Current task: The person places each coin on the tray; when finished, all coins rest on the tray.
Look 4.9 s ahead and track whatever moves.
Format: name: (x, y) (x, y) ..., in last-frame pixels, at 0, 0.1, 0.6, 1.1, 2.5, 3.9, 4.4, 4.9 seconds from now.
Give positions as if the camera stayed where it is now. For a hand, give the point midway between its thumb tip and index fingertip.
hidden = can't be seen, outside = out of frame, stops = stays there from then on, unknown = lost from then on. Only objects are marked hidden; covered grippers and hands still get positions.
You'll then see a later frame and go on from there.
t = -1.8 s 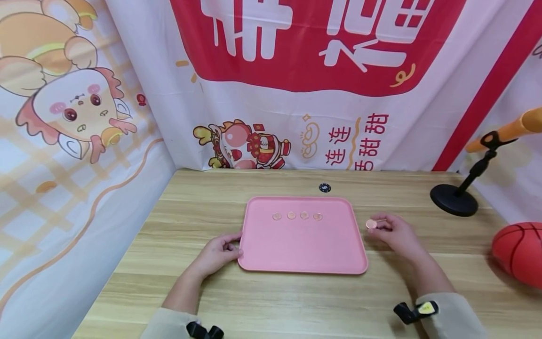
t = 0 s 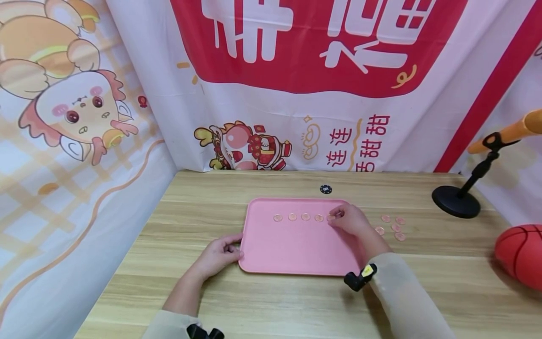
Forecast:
right hand: (325, 218) (325, 218) (326, 218) (325, 216) (396, 228) (391, 231) stops

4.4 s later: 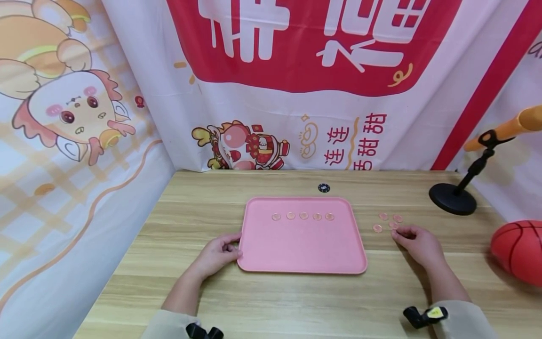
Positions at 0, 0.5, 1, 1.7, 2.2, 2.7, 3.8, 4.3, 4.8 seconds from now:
small copper coin: (396, 233) (396, 233) (396, 234) (391, 229) (375, 222) (355, 213) (336, 213) (298, 218) (278, 224)
right hand: (390, 232) (391, 232) (388, 230) (384, 224) (369, 218) (349, 212) (333, 212) (293, 219) (273, 225)

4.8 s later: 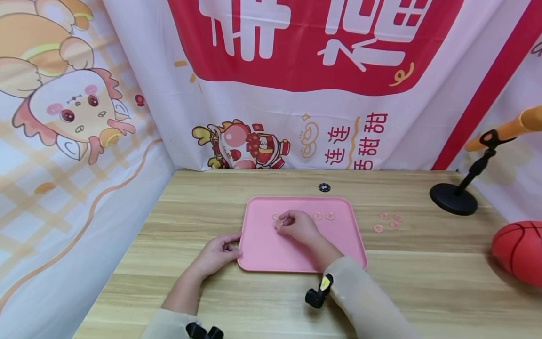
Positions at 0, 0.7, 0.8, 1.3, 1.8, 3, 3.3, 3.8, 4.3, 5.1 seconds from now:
small copper coin: (378, 228) (378, 228) (378, 228) (378, 228) (378, 228) (378, 228) (378, 228) (378, 228) (380, 228) (365, 213)
right hand: (273, 224) (270, 228) (271, 228) (278, 222) (321, 208) (371, 222) (370, 225) (372, 228) (371, 225) (358, 211)

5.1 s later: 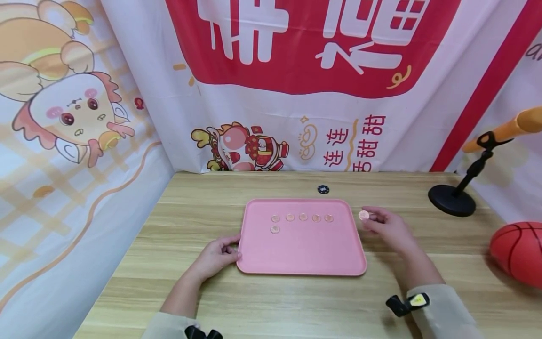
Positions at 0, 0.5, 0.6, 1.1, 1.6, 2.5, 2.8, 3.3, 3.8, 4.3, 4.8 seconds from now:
small copper coin: (363, 215) (319, 214) (315, 215) (294, 222) (290, 228) stops
right hand: (357, 213) (315, 215) (311, 216) (288, 223) (284, 226) (286, 224) (306, 217) (355, 212) (383, 218) (386, 221) (385, 223)

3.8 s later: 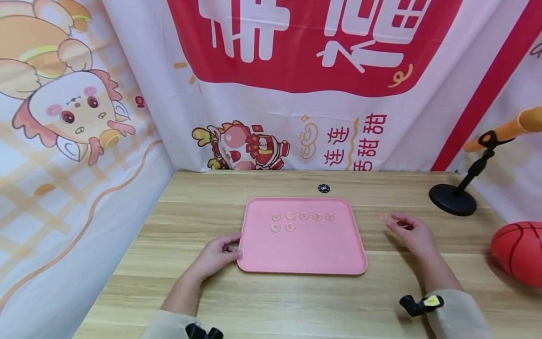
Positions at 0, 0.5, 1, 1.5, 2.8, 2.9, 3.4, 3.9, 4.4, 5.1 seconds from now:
small copper coin: (393, 226) (393, 226) (393, 226) (394, 226) (341, 214) (335, 214) (314, 220) (305, 225) stops
right hand: (383, 217) (386, 220) (386, 223) (387, 224) (337, 212) (330, 214) (309, 220) (299, 225) stops

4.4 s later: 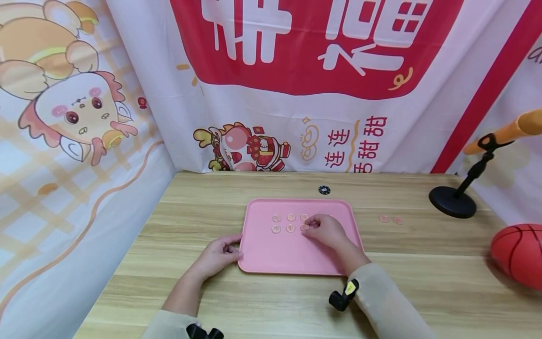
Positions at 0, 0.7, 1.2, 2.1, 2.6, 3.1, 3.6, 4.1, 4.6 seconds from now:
right hand: (300, 227) (301, 226) (321, 215) (378, 211) (394, 215) stops

